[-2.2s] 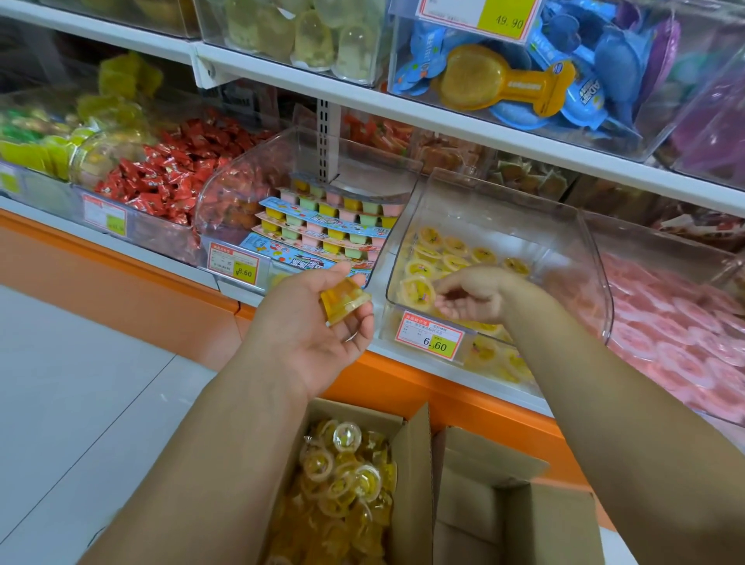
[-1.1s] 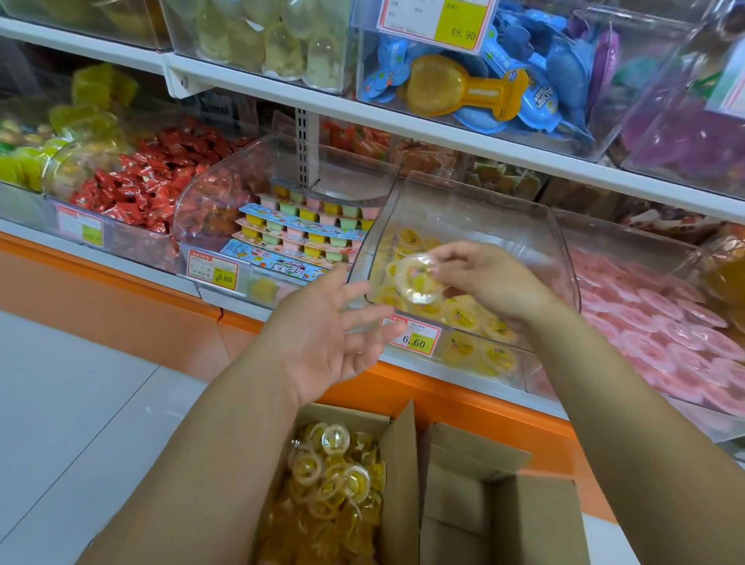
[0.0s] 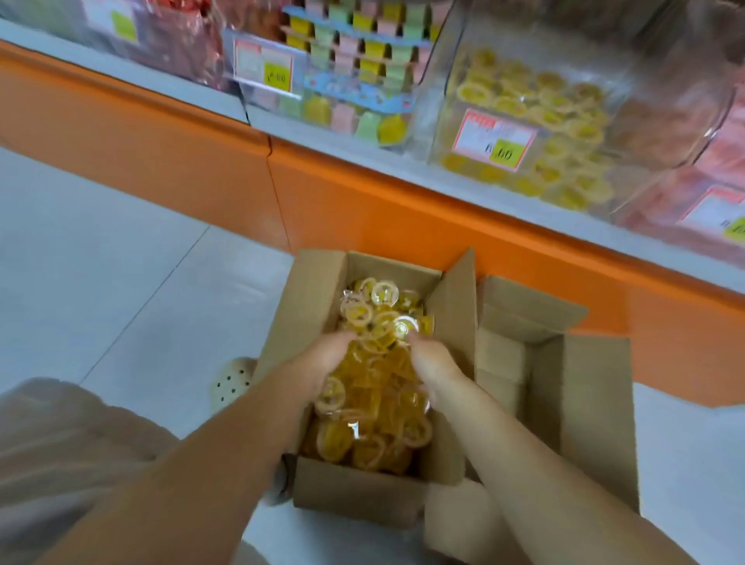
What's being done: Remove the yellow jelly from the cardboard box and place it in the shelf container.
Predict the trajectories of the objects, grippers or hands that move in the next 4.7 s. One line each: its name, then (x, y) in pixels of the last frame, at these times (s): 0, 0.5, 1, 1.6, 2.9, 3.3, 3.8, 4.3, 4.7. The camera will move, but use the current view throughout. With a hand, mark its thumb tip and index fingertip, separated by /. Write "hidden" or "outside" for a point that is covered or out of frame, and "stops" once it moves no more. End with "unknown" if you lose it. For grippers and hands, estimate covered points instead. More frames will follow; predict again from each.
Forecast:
handful of yellow jelly cups: hidden hidden hidden hidden (390, 360) (393, 344) (427, 293) (474, 237) (496, 216)
yellow jelly cup: hidden hidden hidden hidden hidden hidden hidden (427, 314) (460, 299)
left hand: (369, 330)/(363, 350) (376, 331)/(358, 342) (369, 328)/(358, 342) (384, 333)/(371, 343) (373, 328)/(384, 344) (382, 315)/(394, 341) (429, 246)/(446, 281) (485, 171)/(493, 220) (534, 119)/(526, 197)
right hand: (413, 334)/(407, 341) (402, 341)/(407, 350) (402, 338)/(404, 340) (395, 333)/(399, 339) (402, 327)/(393, 339) (402, 313)/(386, 328) (456, 233)/(425, 254) (523, 155)/(450, 202) (535, 129)/(498, 152)

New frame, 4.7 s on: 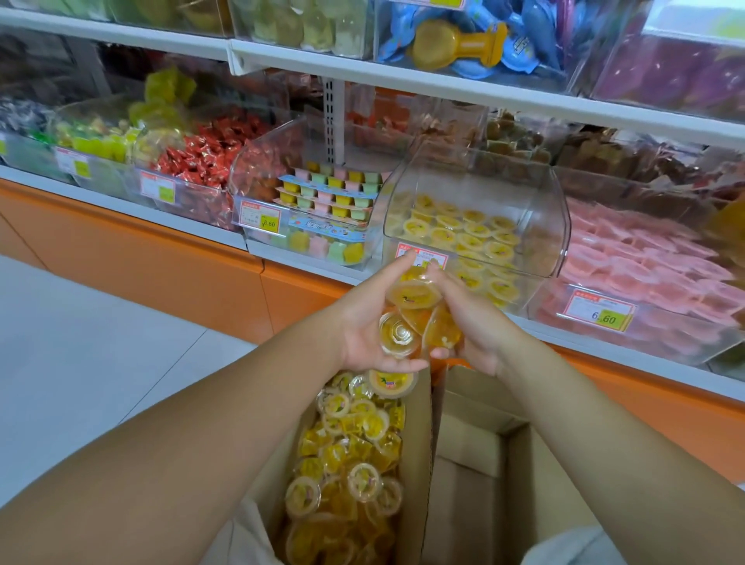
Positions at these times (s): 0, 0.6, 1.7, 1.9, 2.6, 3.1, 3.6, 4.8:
handful of yellow jelly cups: (413, 317) (408, 281) (393, 249) (392, 247) (398, 248) (401, 252) (398, 256) (364, 219)
yellow jelly cup: hidden (457, 289) (469, 226) (468, 232) hidden hidden hidden hidden
yellow jelly cup: (392, 380) (411, 331) (416, 285) (415, 283) (421, 282) (424, 285) (421, 290) (424, 229)
left hand: (422, 256)/(436, 303) (409, 241)/(422, 257) (397, 213)/(408, 223) (395, 210)/(406, 221) (404, 218)/(414, 222) (409, 219)/(420, 226) (405, 219)/(414, 225) (360, 188)/(369, 190)
right hand: (427, 261)/(412, 273) (440, 239)/(426, 228) (463, 244)/(460, 226) (466, 250)/(469, 249) (496, 232)/(494, 238) (513, 257)/(479, 235) (516, 244)/(486, 236) (430, 223)/(420, 213)

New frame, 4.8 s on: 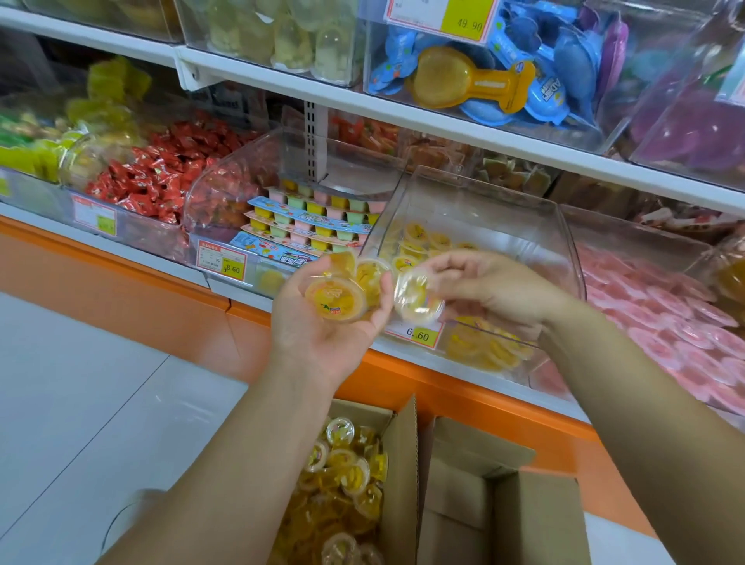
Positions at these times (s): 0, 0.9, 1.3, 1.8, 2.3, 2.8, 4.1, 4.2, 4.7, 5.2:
handful of yellow jelly cups: (347, 289) (358, 303) (367, 299) (344, 300) (344, 302) (363, 311) (376, 316) (375, 319) (388, 320) (482, 274)
yellow jelly cup: hidden (382, 304) (401, 291) (460, 287) (443, 287) hidden hidden hidden hidden hidden
yellow jelly cup: hidden hidden hidden (354, 279) (356, 281) (378, 291) (477, 270) (480, 275) (477, 296) hidden
left hand: (343, 253)/(355, 250) (356, 269)/(370, 271) (372, 266)/(391, 269) (356, 268)/(346, 259) (356, 269)/(350, 263) (377, 282)/(394, 279) (380, 269)/(402, 281) (384, 272)/(402, 281) (400, 292)/(407, 291) (397, 277)/(408, 284)
right hand: (428, 291)/(416, 275) (396, 270)/(388, 268) (414, 284)/(409, 285) (446, 286)/(444, 288) (450, 292)/(450, 276) (437, 259)/(434, 259) (473, 267)/(472, 270) (475, 274)/(481, 275) (472, 278)/(477, 278) (481, 261)/(477, 256)

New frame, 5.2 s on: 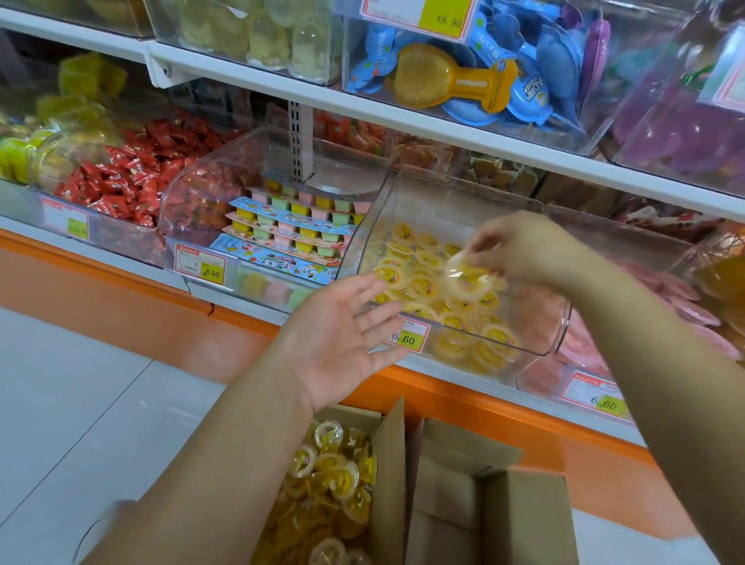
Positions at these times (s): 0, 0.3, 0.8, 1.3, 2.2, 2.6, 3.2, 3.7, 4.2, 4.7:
handful of yellow jelly cups: (468, 276) (496, 308) (502, 313) hidden hidden hidden hidden hidden hidden hidden
handful of yellow jelly cups: hidden hidden hidden hidden hidden outside outside (329, 546) (372, 470) (367, 399)
yellow jelly cup: hidden hidden hidden hidden hidden hidden outside outside (416, 506) (412, 471)
left hand: (380, 282)/(392, 288) (365, 295)/(385, 297) (332, 347)/(354, 351) (292, 489)/(299, 502) (293, 535)/(295, 531) (294, 525)/(294, 525) (297, 522)/(304, 532) (320, 489)/(348, 516) (369, 420)/(390, 439) (350, 331)/(392, 352)
right hand: (467, 263)/(463, 258) (490, 298)/(484, 292) (502, 301)/(491, 296) (331, 500)/(321, 494) (327, 529)/(336, 536) (312, 537)/(313, 542) (317, 547)/(312, 554) (330, 525)/(322, 506) (393, 441)/(381, 411) (388, 379)/(385, 354)

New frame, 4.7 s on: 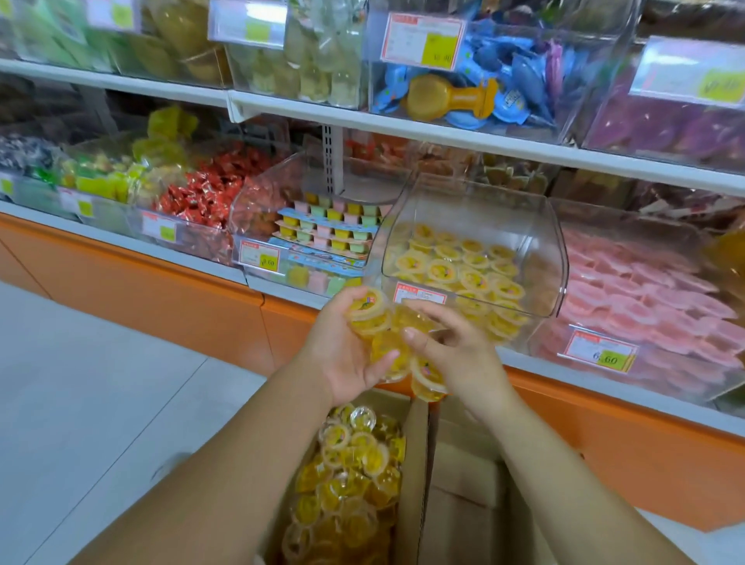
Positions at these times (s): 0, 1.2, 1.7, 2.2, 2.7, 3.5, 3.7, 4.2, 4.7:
handful of yellow jelly cups: (393, 338) (361, 276) (361, 273) (370, 277) (383, 287) (389, 289) (392, 285) (397, 300) (385, 291)
yellow jelly cup: (428, 379) (441, 249) (443, 252) (443, 252) hidden hidden hidden hidden hidden
yellow jelly cup: (367, 306) (350, 253) (347, 250) (358, 251) (410, 236) (474, 261) stops
yellow jelly cup: hidden hidden hidden hidden (380, 269) (386, 269) (393, 268) (409, 265) (504, 268)
left hand: (379, 287)/(413, 304) (356, 233)/(367, 251) (355, 235)/(372, 249) (368, 233)/(389, 257) (371, 223)/(410, 268) (388, 257)/(405, 268) (395, 257)/(407, 265) (407, 257)/(405, 253) (397, 284)/(389, 256)
right hand: (409, 321)/(406, 301) (426, 245)/(431, 250) (441, 239)/(440, 237) (421, 226)/(418, 228) (416, 232)/(415, 228) (475, 259)/(482, 262) (483, 258)/(486, 263) (423, 247)/(420, 245) (508, 248)/(502, 253)

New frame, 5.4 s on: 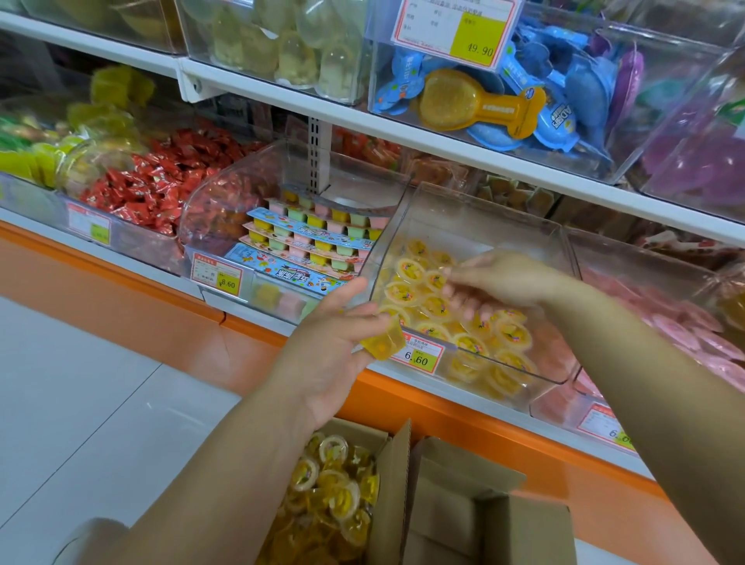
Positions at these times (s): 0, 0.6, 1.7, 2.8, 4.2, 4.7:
handful of yellow jelly cups: (383, 338) (443, 230) hidden hidden hidden hidden
handful of yellow jelly cups: hidden hidden hidden hidden (308, 556) (346, 512)
left hand: (393, 322)/(376, 275) (338, 298)/(339, 276) (325, 317)/(331, 310) (292, 510)/(264, 505) (304, 497)/(314, 505) (336, 449)/(350, 456)
right hand: (435, 276)/(440, 303) (446, 232)/(447, 240) (456, 218)/(454, 233) (312, 514)/(328, 509) (312, 531)/(311, 517) (348, 494)/(345, 455)

